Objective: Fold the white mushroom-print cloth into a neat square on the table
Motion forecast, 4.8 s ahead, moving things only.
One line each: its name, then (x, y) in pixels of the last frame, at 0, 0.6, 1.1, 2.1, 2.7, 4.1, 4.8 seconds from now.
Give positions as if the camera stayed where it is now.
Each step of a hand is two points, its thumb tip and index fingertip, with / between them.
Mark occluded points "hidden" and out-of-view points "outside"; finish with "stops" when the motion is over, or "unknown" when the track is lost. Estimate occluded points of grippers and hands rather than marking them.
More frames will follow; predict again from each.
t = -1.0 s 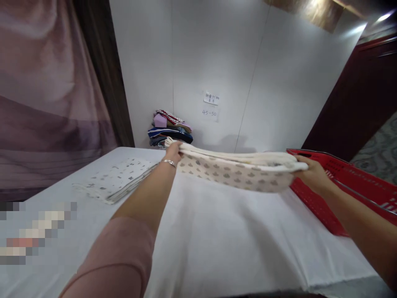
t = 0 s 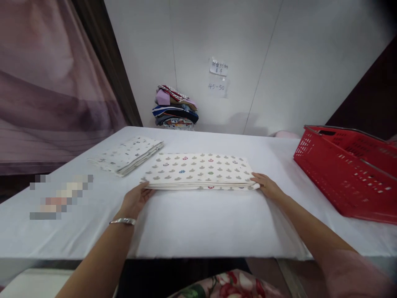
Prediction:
left hand: (149, 184)/(147, 183) (201, 185)/(201, 184) (199, 183)/(201, 183) (198, 183)/(199, 185) (211, 186)/(213, 188) (213, 185)/(214, 187) (214, 188)/(215, 188)
right hand: (260, 185)/(251, 179) (228, 185)/(225, 185) (230, 184)/(225, 184) (232, 183)/(227, 180) (232, 183)/(230, 184) (227, 185)/(223, 183) (227, 186)/(224, 186)

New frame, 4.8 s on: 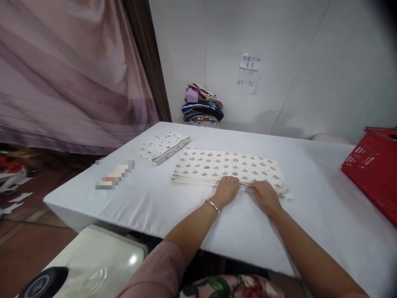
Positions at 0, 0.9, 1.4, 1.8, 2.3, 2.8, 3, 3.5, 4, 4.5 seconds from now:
left hand: (238, 186)/(239, 187) (216, 181)/(219, 181) (215, 181)/(218, 182) (214, 182)/(217, 184) (214, 182)/(216, 185) (204, 181)/(205, 181) (196, 180)/(198, 180) stops
right hand: (253, 187)/(249, 186) (254, 187)/(248, 183) (255, 188)/(249, 183) (251, 188)/(247, 183) (223, 183)/(221, 181) stops

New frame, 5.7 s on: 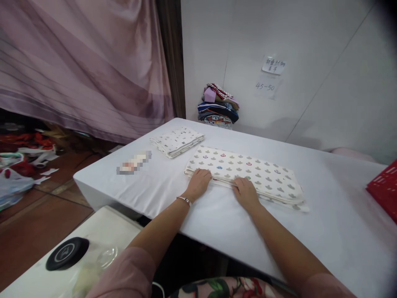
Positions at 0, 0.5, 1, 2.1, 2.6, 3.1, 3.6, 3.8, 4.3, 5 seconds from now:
left hand: (210, 178)/(211, 179) (210, 176)/(212, 178) (216, 181)/(217, 180) (221, 181)/(223, 184) (221, 183)/(224, 178) (219, 182)/(221, 180) (219, 181)/(220, 180) (219, 180)/(220, 180) (215, 179)/(218, 178) (183, 170)/(183, 171)
right hand: (234, 185)/(233, 184) (236, 184)/(233, 184) (236, 183)/(233, 184) (234, 185)/(230, 183) (230, 184)/(229, 182) (229, 184)/(228, 181) (231, 184)/(229, 182) (228, 184)/(227, 181) (227, 184)/(225, 181) (222, 183)/(219, 182)

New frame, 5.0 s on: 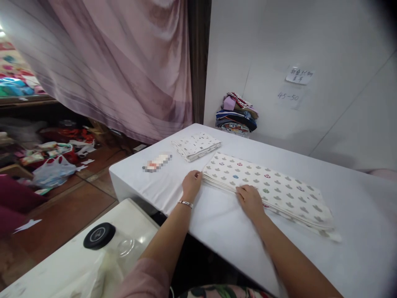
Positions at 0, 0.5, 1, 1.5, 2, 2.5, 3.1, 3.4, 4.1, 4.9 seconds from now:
white mushroom-print cloth: (259, 186) (260, 187) (260, 185) (259, 186) (260, 182) (250, 184) (247, 181) (246, 182) (252, 179) (250, 178)
left hand: (201, 173)/(201, 174) (208, 169)/(205, 175) (205, 172)/(202, 177) (205, 173)/(202, 174) (204, 174)/(203, 177) (204, 176)/(204, 177) (204, 176)/(204, 177) (204, 176)/(202, 172) (203, 172)/(200, 170) (206, 169)/(204, 167)
right hand: (238, 192)/(235, 190) (238, 192)/(235, 190) (239, 192)/(234, 190) (239, 193)/(234, 191) (230, 166)/(224, 165) (220, 156)/(216, 157) (220, 155)/(218, 156) (219, 155)/(216, 153) (209, 166)/(210, 162) (365, 250)/(359, 241)

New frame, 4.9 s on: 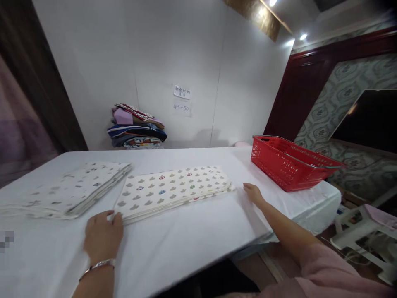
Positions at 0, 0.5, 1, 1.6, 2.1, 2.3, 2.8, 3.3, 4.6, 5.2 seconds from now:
left hand: (118, 212)/(115, 211) (137, 211)/(135, 209) (137, 212)/(135, 209) (138, 212)/(135, 211) (143, 211)/(143, 206) (170, 205)/(171, 200) (186, 199)/(187, 200) stops
right hand: (244, 188)/(242, 185) (228, 182)/(230, 187) (227, 182)/(230, 185) (226, 184)/(233, 187) (223, 183)/(223, 185) (212, 190)/(209, 193) (209, 192)/(206, 194) stops

